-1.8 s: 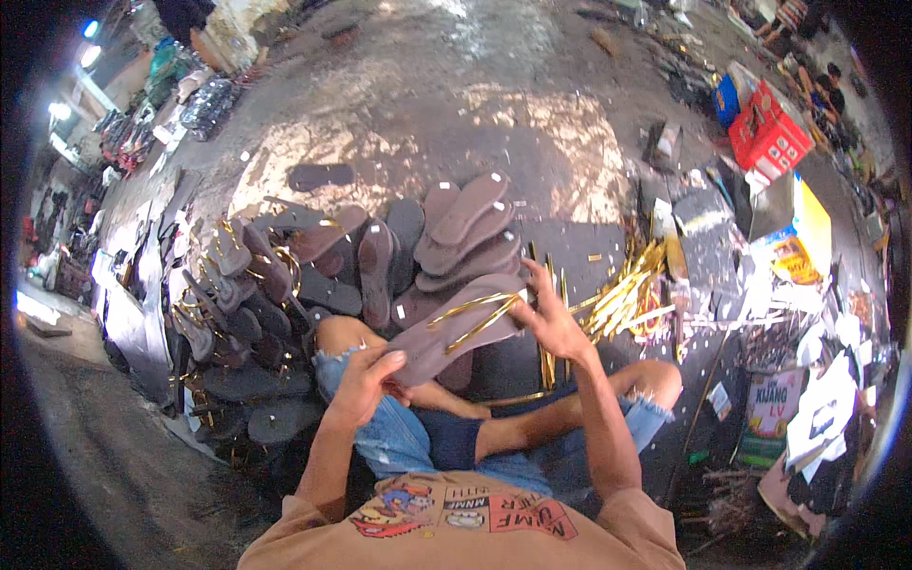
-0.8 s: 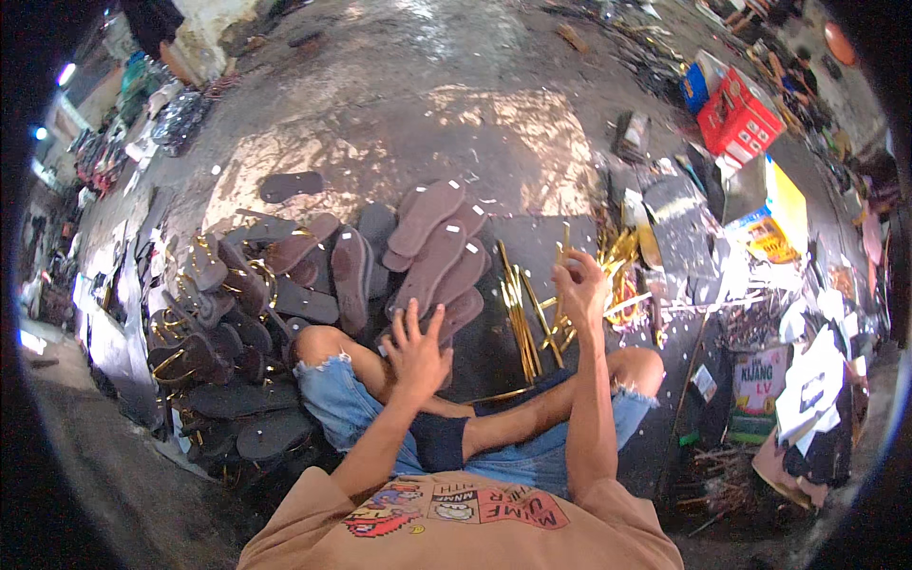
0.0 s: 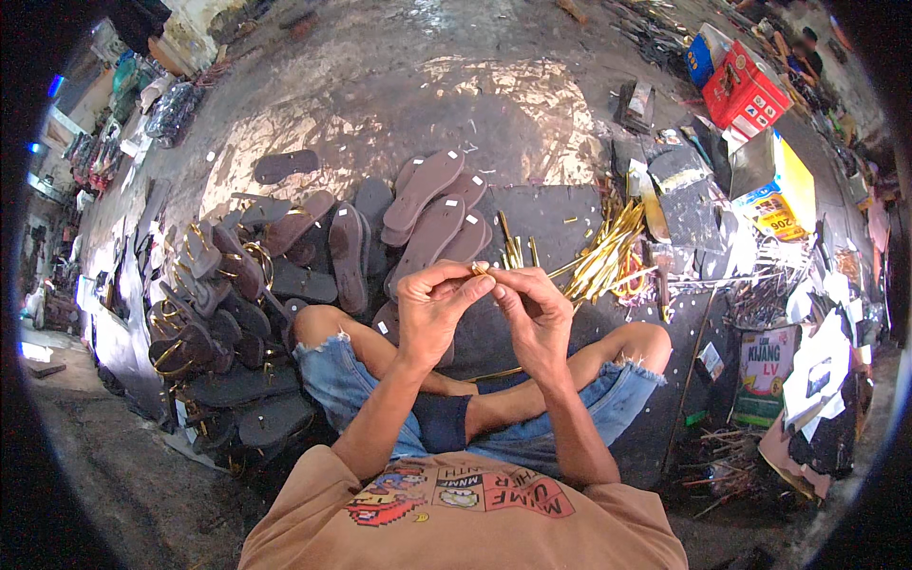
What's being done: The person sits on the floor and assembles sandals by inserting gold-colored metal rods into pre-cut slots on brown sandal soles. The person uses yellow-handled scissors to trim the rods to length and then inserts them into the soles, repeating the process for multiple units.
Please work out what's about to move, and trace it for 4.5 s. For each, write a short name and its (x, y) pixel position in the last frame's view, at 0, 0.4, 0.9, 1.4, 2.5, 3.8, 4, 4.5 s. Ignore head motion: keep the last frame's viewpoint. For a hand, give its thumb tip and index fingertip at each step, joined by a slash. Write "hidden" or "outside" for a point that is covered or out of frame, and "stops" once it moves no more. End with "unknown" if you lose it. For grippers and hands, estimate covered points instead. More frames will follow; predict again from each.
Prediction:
brown sandal sole: (426, 242) (426, 242) (426, 242) (426, 242) (476, 244) (468, 282) (464, 266) (468, 264)
brown sandal sole: (399, 316) (399, 316) (457, 297) (472, 305) stops
gold strap rod: (484, 271) (537, 306) (544, 297) (541, 257) (513, 244) (548, 304) (514, 291) (493, 276)
left hand: (482, 284)/(481, 270) (469, 284)/(474, 280) (459, 308)/(451, 278) (452, 255)/(443, 235) (471, 240)/(463, 226) (463, 300)/(463, 278) (462, 291)/(463, 253) (468, 288)/(469, 251)
right hand: (497, 291)/(493, 273) (494, 299)/(501, 287) (505, 279)/(513, 272) (546, 261)/(550, 264) (512, 246)/(519, 239) (480, 286)/(487, 274) (480, 284)/(482, 270) (491, 280)/(493, 271)

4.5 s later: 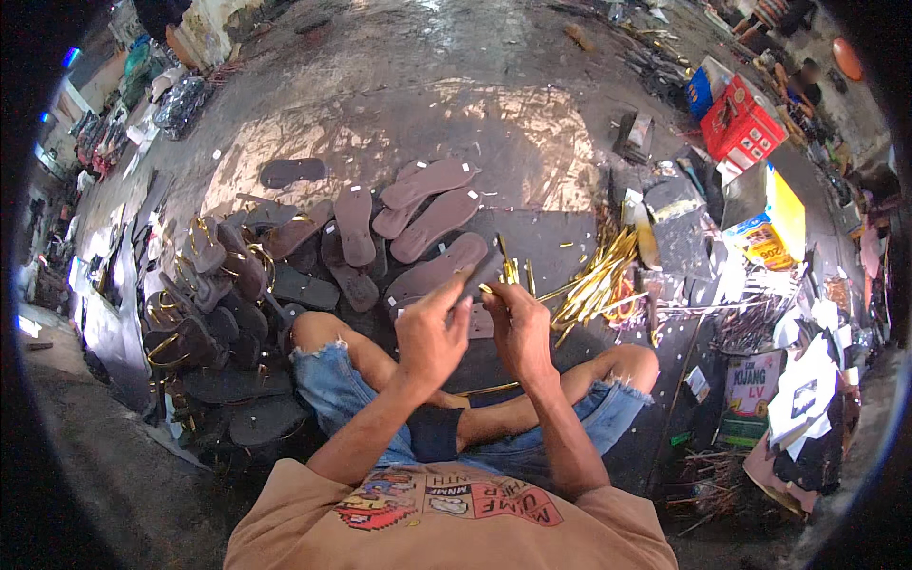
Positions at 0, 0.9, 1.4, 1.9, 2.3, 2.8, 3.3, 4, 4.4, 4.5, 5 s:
brown sandal sole: (477, 278) (442, 265) (445, 246) (452, 240) (470, 265) (431, 274) (455, 294) (498, 322) (471, 341) (466, 346) (148, 336)
gold strap rod: (492, 292) (493, 284) (517, 235) (526, 253) (451, 236) (470, 310) (489, 300) (510, 308) (470, 324) (463, 328) (135, 328)
left hand: (468, 303)/(471, 267) (402, 319)/(414, 271) (451, 291)/(458, 275) (458, 295)/(458, 280) (454, 296)/(473, 280) (421, 288)/(410, 255) (462, 302)/(451, 285) (455, 351)/(464, 336) (457, 355)/(459, 330) (449, 365)/(438, 338) (146, 338)/(127, 343)
right hand: (490, 296)/(492, 288) (525, 298)/(525, 290) (497, 289)/(499, 284) (477, 292)/(482, 287) (492, 305)/(476, 306) (512, 292)/(508, 274) (481, 287)/(484, 277) (528, 270)/(528, 259) (479, 300)/(509, 255) (465, 301)/(493, 250) (521, 279)/(523, 279)

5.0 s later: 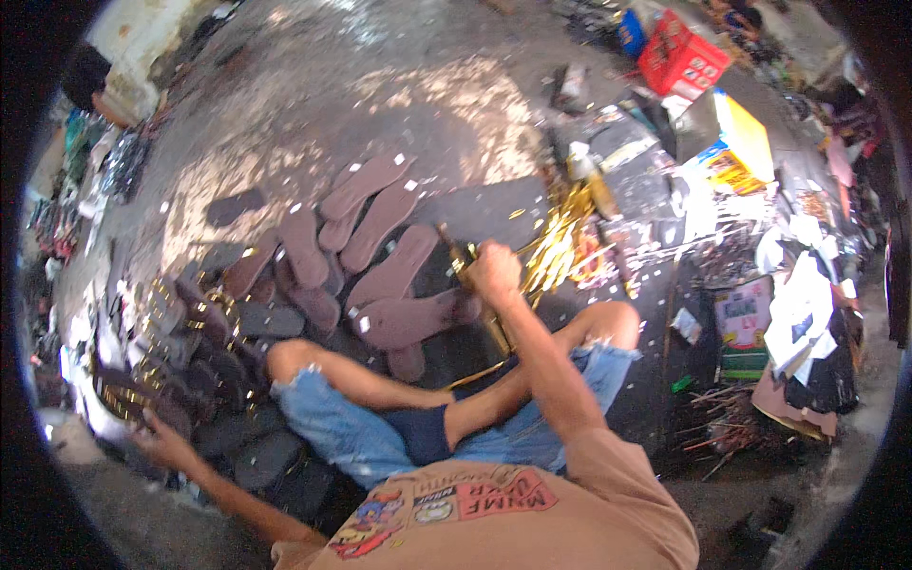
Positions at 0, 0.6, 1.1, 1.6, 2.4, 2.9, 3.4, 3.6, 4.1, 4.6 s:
brown sandal sole: (142, 403) (183, 422) stops
brown sandal sole: (413, 318) (413, 318) (413, 318) (402, 323) (396, 302) (406, 301) (421, 302) (423, 301) (430, 302) (414, 281)
gold strap rod: (128, 399) (172, 421) stops
gold strap rod: (473, 268) (450, 281) (416, 281) (484, 304) (460, 311) (445, 310) (486, 311) (484, 327) (440, 299) (456, 268)
left hand: (142, 405)/(127, 414) (434, 282)/(436, 266) (412, 297)/(405, 281) (389, 305)/(377, 297) (397, 304)/(388, 283) (408, 320)/(400, 288) (414, 318)/(407, 281) (420, 320)/(410, 285) (427, 327)/(422, 278) (403, 339)/(387, 289)
right hand: (483, 259)/(485, 258) (446, 297)/(445, 280) (439, 293)/(431, 274) (419, 310)/(420, 295) (415, 302)/(418, 290) (419, 303)/(425, 289) (438, 303)/(435, 294) (437, 316)/(436, 303) (444, 312)/(442, 304) (468, 274)/(465, 258)

